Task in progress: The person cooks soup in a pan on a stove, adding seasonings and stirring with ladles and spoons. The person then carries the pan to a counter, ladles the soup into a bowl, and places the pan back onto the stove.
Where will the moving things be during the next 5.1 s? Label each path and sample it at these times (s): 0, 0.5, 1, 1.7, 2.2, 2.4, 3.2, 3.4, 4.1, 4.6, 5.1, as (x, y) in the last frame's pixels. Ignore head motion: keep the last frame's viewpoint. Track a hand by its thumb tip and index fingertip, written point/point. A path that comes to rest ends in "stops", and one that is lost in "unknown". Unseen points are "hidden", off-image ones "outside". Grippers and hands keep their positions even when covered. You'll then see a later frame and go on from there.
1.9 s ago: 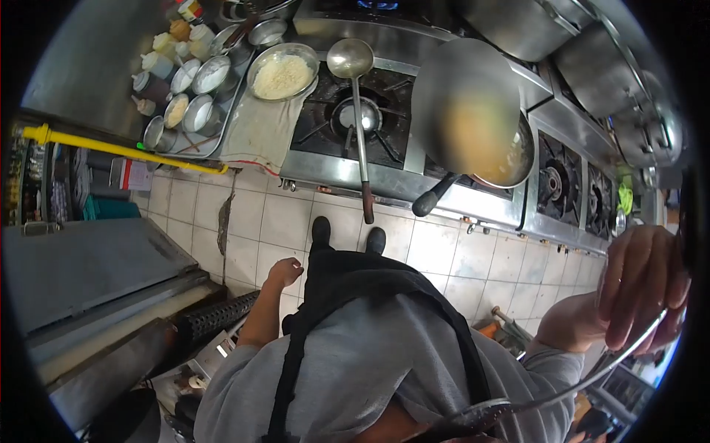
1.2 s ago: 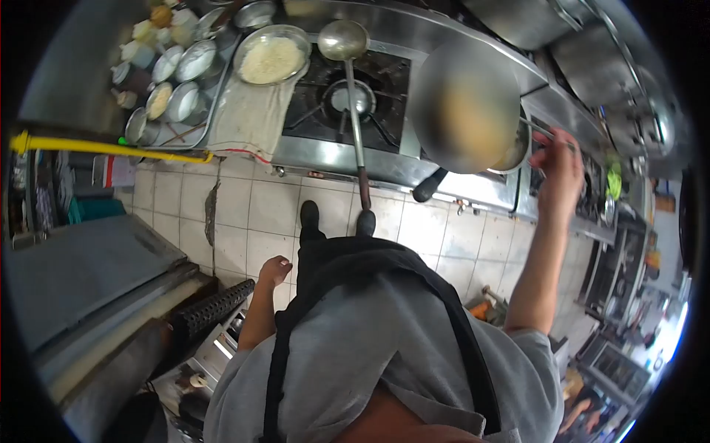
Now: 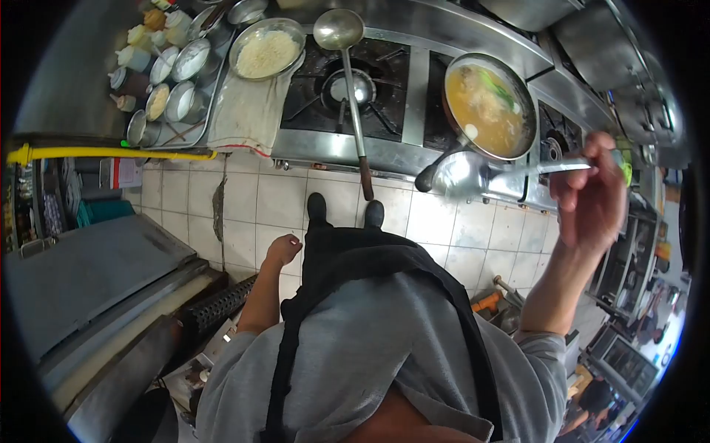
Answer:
small metal spoon: (513, 172) (312, 383) (210, 146) (231, 146) (255, 130) (260, 120) (269, 116) (269, 119) (249, 143) (251, 149) (253, 149)
long steel ladle with wooden grip: (352, 100) (352, 100) (352, 100) (356, 87) (581, 28) hidden hidden hidden (597, 162) (548, 162) (542, 164)
left hand: (301, 245)/(297, 243) (285, 261)/(283, 260) (219, 166)/(233, 162) (228, 159)/(238, 169) (245, 141)/(257, 150) (248, 134)/(261, 142) (260, 128)/(273, 136) (262, 131)/(273, 140) (242, 151)/(254, 161) (244, 158)/(254, 168) (245, 158)/(255, 168)
right hand: (610, 151)/(591, 146) outside (234, 144)/(230, 143) (357, 144)/(371, 138) (603, 177)/(611, 182) unknown

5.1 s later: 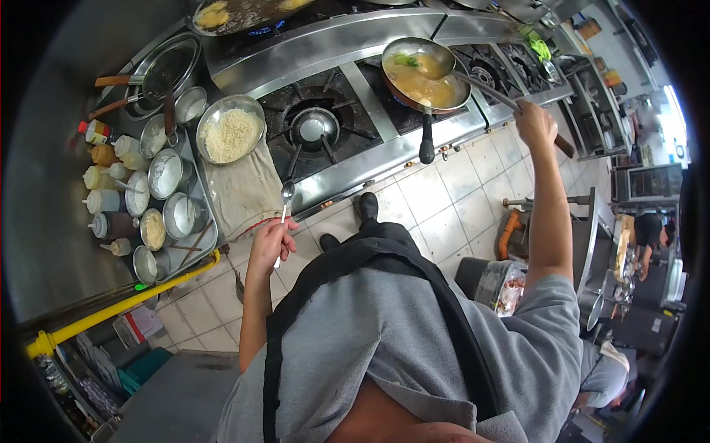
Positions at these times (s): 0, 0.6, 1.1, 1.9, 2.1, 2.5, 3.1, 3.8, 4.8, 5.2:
small metal spoon: (284, 213) (290, 207) (288, 210) (294, 202) (293, 203) (274, 206) (273, 215) (272, 261) (393, 120) (438, 74)
long steel ladle with wooden grip: (490, 91) (510, 82) (504, 101) (543, 47) outside outside outside (331, 136) (306, 138) (306, 138)
left hand: (283, 224)/(295, 227) (288, 218)/(300, 223) (287, 220)/(299, 225) (292, 213)/(304, 217) (291, 213)/(303, 216) (277, 216)/(290, 218) (278, 225)/(288, 228) (277, 273)/(288, 273) (334, 197)/(336, 190) (346, 263)/(347, 265)
right hand: (519, 114)/(520, 110) (545, 100)/(541, 96) (532, 121)/(532, 118) (591, 85)/(589, 79) (613, 40)/(609, 38) unknown

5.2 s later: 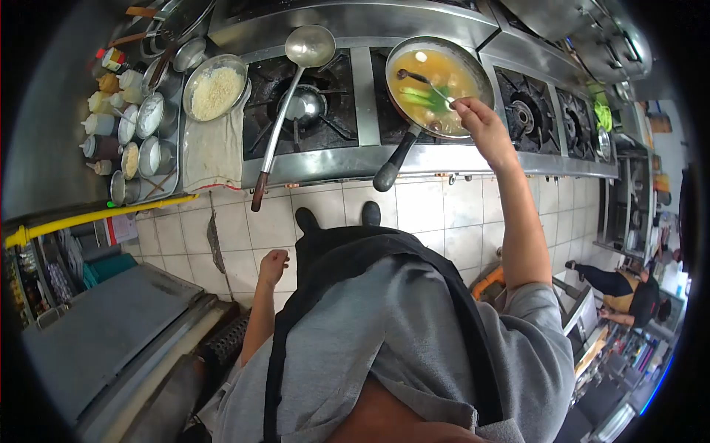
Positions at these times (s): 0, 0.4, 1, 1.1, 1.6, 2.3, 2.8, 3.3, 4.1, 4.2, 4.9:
small metal spoon: (436, 90) (452, 83) (449, 87) (450, 82) (493, 128) (444, 354) (154, 248) (152, 181) (145, 188) (145, 188) hidden
left hand: (284, 251)/(287, 252) (295, 278)/(296, 282) (297, 275)/(298, 277) (298, 276)/(298, 278) (303, 266)/(301, 269) (306, 267)/(304, 270) (296, 273)/(296, 275) (270, 288)/(274, 290) (252, 283)/(256, 284) (255, 278)/(257, 280) (287, 190)/(279, 192)
right hand: (459, 107)/(454, 110) (466, 89)/(465, 89) (462, 90)/(463, 90) (466, 88)/(467, 87) (547, 123)/(540, 111) (581, 271)/(552, 303) (258, 142)/(228, 103) (174, 164)/(177, 161) (179, 179)/(182, 176) (208, 188)/(212, 186) (427, 265)/(427, 260)

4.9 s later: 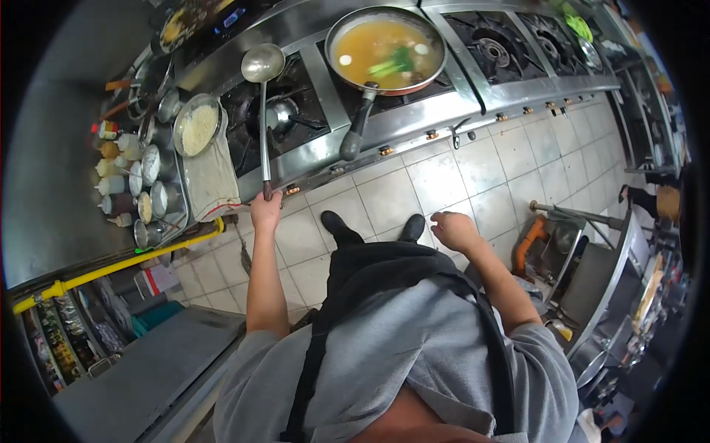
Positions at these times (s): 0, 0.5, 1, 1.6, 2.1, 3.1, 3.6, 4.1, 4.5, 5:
long steel ladle with wooden grip: (263, 127) (383, 87) (562, 191) (556, 217) (601, 185) (663, 166) (663, 174) (678, 164) hidden hidden
frying pan with black handle: (385, 52) (385, 52) (386, 50) (398, 49) (461, 33) (626, 87) (643, 100) (649, 102) (652, 98) (657, 101)
left hand: (277, 191)/(272, 196) (410, 210)/(402, 209) (376, 127)/(374, 128) (396, 117)/(393, 120) (465, 100)/(463, 97) (626, 99)/(625, 97) (642, 105)/(641, 104) (652, 112)/(651, 111) (655, 106)/(653, 105) (662, 112)/(660, 111)
right hand: (435, 228)/(435, 223) (432, 155)/(420, 142) (548, 209)/(544, 211) (538, 234)/(536, 236) (587, 203)/(584, 203) (652, 173)/(651, 173) (652, 181)/(651, 181) (671, 171)/(671, 170) (677, 150)/(676, 149) unknown

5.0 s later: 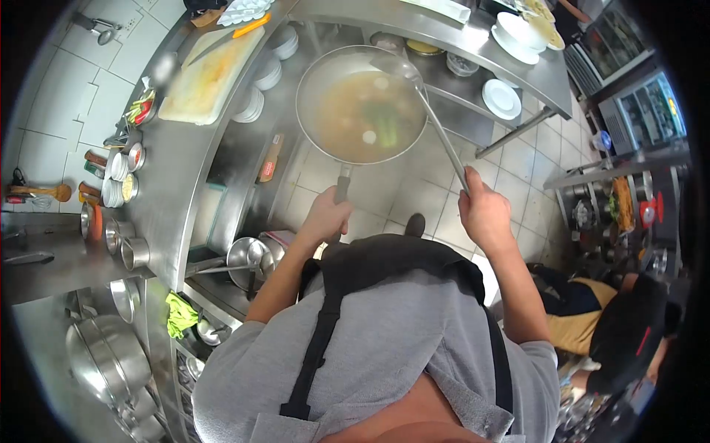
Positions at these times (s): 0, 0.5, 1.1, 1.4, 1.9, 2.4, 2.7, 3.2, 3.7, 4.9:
long steel ladle with wooden grip: (446, 142) (487, 119) (493, 59) (527, 45) (564, 35) (571, 54) (566, 56) (556, 62) (550, 37) (535, 41)
frying pan with black handle: (362, 105) (403, 69) (422, 29) (444, 14) (468, 10) (468, 6) (466, 3) (468, 3) (467, 5) (473, 14)
left hand: (352, 205)/(348, 205) (411, 154)/(407, 156) (431, 104)/(426, 105) (457, 82)/(451, 82) (490, 70)/(485, 72) (491, 65)/(488, 67) (489, 62)/(486, 64) (489, 63)/(486, 64) (490, 66)/(487, 67) (497, 75)/(492, 76)
right hand: (467, 196)/(470, 173) (507, 140)/(510, 147) (518, 73)/(507, 80) (546, 55)/(536, 61) (592, 51)/(580, 56) (587, 67)/(578, 69) (583, 78)/(577, 75) (580, 89)/(573, 72) (576, 68)/(569, 51) (553, 51)/(545, 55)

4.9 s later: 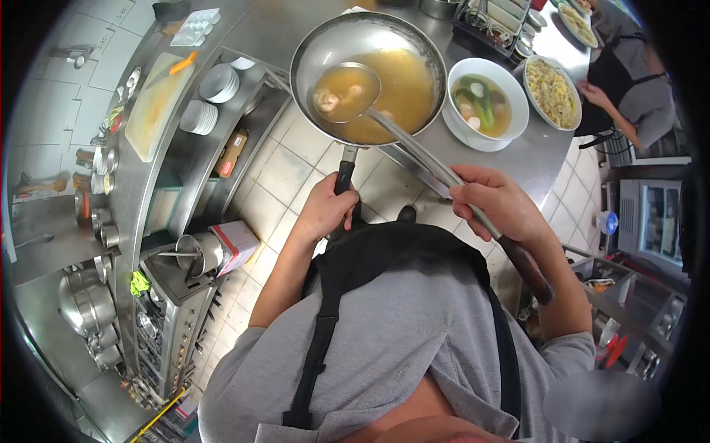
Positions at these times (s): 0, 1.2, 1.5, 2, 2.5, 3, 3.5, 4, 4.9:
long steel ladle with wooden grip: (430, 161) (547, 169) (478, 126) (398, 149) (425, 137) (543, 168) (549, 181) (452, 161) (510, 167)
frying pan with black handle: (368, 79) (363, 52) (351, 54) (347, 64) (358, 68) (364, 61) (369, 59) (358, 62) (354, 53)
left hand: (355, 195)/(351, 194) (347, 161)/(342, 160) (342, 163)/(337, 164) (337, 176)/(334, 177) (345, 181)/(342, 181) (351, 170)/(345, 170) (352, 170)/(347, 170) (344, 176)/(339, 176) (343, 164)/(339, 164)
right hand: (457, 193)/(443, 192) (542, 230)/(557, 203) (490, 184)/(500, 145) (425, 188)/(414, 181) (459, 167)/(439, 160) (563, 214)/(545, 192) (543, 232)/(555, 205) (472, 199)/(472, 172) (535, 220)/(514, 196)

